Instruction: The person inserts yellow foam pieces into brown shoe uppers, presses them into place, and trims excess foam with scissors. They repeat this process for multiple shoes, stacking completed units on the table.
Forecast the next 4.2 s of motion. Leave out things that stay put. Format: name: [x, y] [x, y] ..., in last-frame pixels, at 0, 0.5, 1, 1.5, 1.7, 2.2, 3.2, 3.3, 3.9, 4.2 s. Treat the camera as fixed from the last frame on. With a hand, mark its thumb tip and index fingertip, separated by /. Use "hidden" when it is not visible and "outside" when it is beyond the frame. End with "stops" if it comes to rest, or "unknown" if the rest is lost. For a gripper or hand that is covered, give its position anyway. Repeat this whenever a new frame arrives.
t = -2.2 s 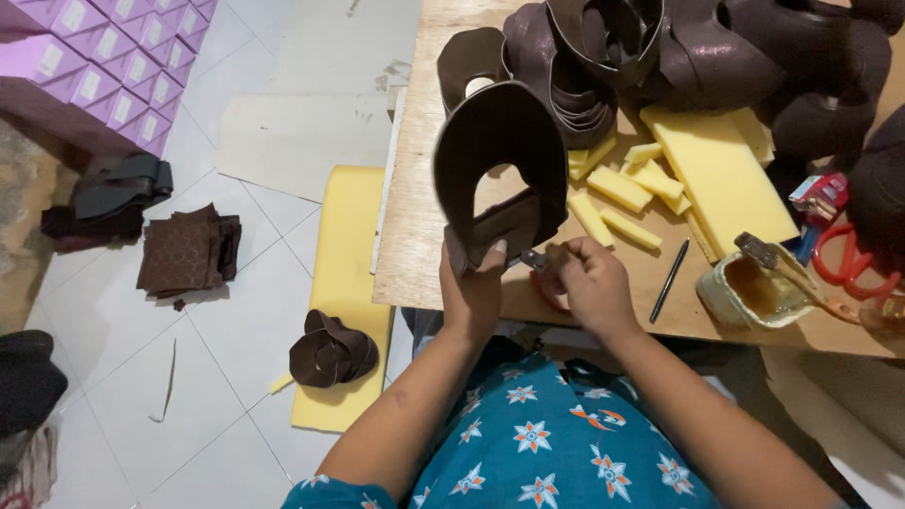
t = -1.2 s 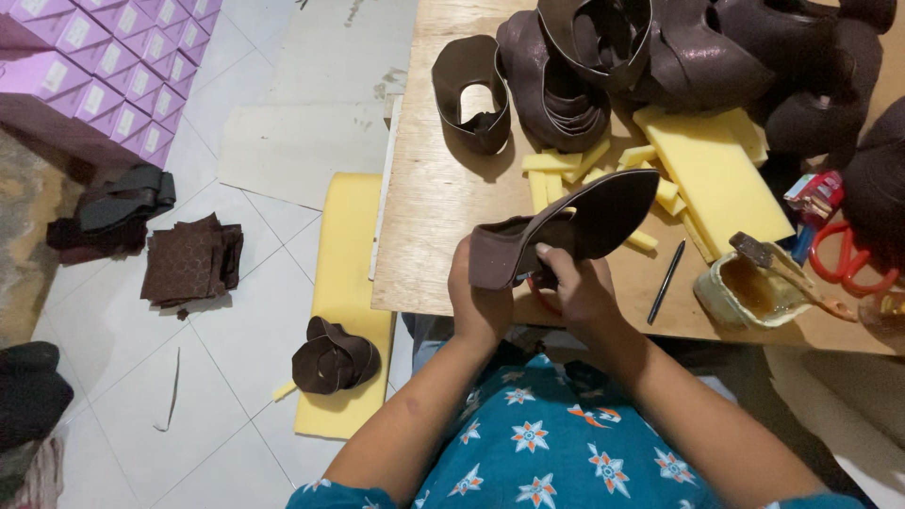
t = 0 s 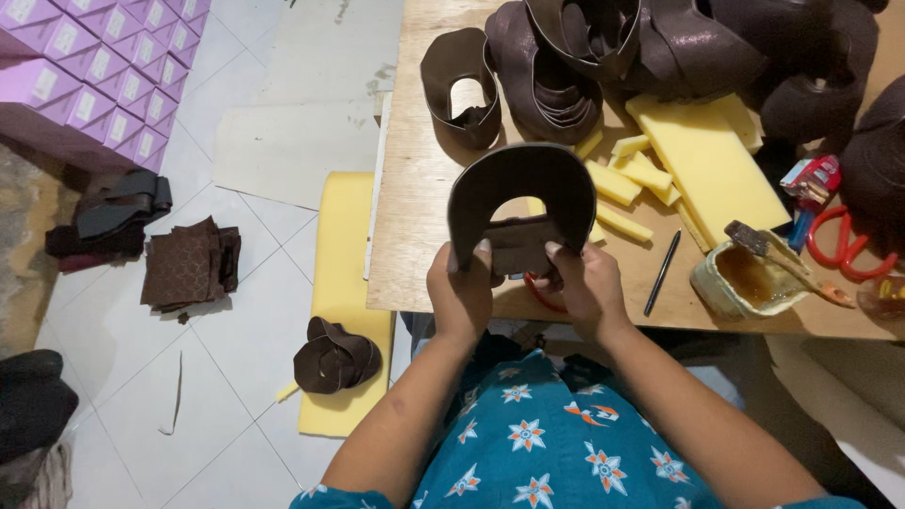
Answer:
brown shoe upper: [520, 205] [559, 228] [562, 227] [563, 220] [570, 226] [521, 182] [312, 343] stops
red-handled scissors: [537, 284] [538, 282] [540, 283] [540, 277] [536, 275] [541, 275] [573, 238] [572, 242] [534, 264] [527, 267]
left hand: [483, 242]/[488, 256] [500, 251]/[503, 244] [503, 250]/[498, 246] [518, 252]/[512, 236] [538, 272]/[515, 243] [458, 259]/[454, 256] [317, 389]/[337, 386] [341, 370]/[355, 367] [454, 238]/[451, 240] [452, 244]/[444, 248]
right hand: [552, 244]/[541, 257] [551, 246]/[545, 245] [558, 237]/[550, 235] [559, 238]/[556, 234] [543, 246]/[539, 235] [543, 250]/[541, 232] [595, 231]/[605, 216] [591, 240]/[597, 221] [546, 263]/[549, 252] [536, 269]/[540, 258]

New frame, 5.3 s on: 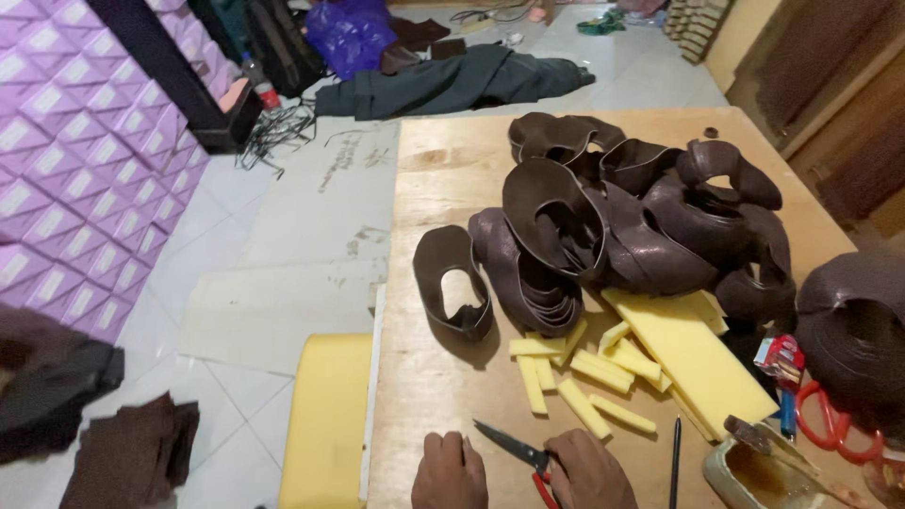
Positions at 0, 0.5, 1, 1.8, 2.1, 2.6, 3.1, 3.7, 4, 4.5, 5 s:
nested brown shoe uppers: [556, 219] [556, 219] [553, 218] [507, 291] stops
brown shoe upper: [542, 143] [542, 143] [542, 143] [542, 143] [546, 166] [513, 219] [502, 267] stops
brown shoe upper: hidden hidden hidden [540, 132] [540, 132] [540, 132] [540, 132] [545, 132] [540, 145] [539, 145] [526, 144]
left hand: [468, 442]/[462, 443] [472, 434]/[464, 437] [464, 422]/[453, 418] [464, 429]/[455, 426] [457, 431]/[449, 416] [465, 433]/[455, 426] [459, 445]/[450, 431] [440, 432]/[438, 423] [453, 445]/[452, 435] [456, 441]/[460, 433] [470, 436]/[461, 431]
right hand: [553, 467]/[550, 445] [551, 461]/[549, 446] [583, 232]/[604, 213] [543, 224]/[554, 199] [566, 168]/[551, 133] [551, 254]/[538, 197] [551, 196]/[543, 170] [550, 165]/[544, 126] [538, 174]/[536, 164] [535, 180]/[532, 154] [550, 128]/[553, 119]

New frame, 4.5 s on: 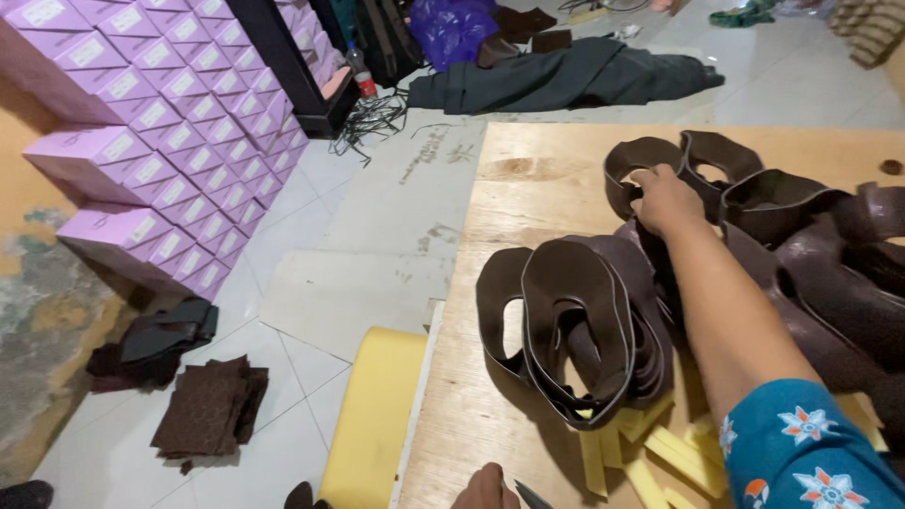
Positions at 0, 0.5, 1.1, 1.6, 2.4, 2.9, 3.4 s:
brown shoe upper: [641, 171] [625, 176] outside outside outside outside outside
left hand: [496, 474]/[501, 466] [510, 476]/[502, 467] [517, 448]/[507, 429] outside outside outside outside
right hand: [629, 203]/[630, 173] [658, 150]/[664, 140] outside outside outside outside/[607, 503] outside/[623, 494]

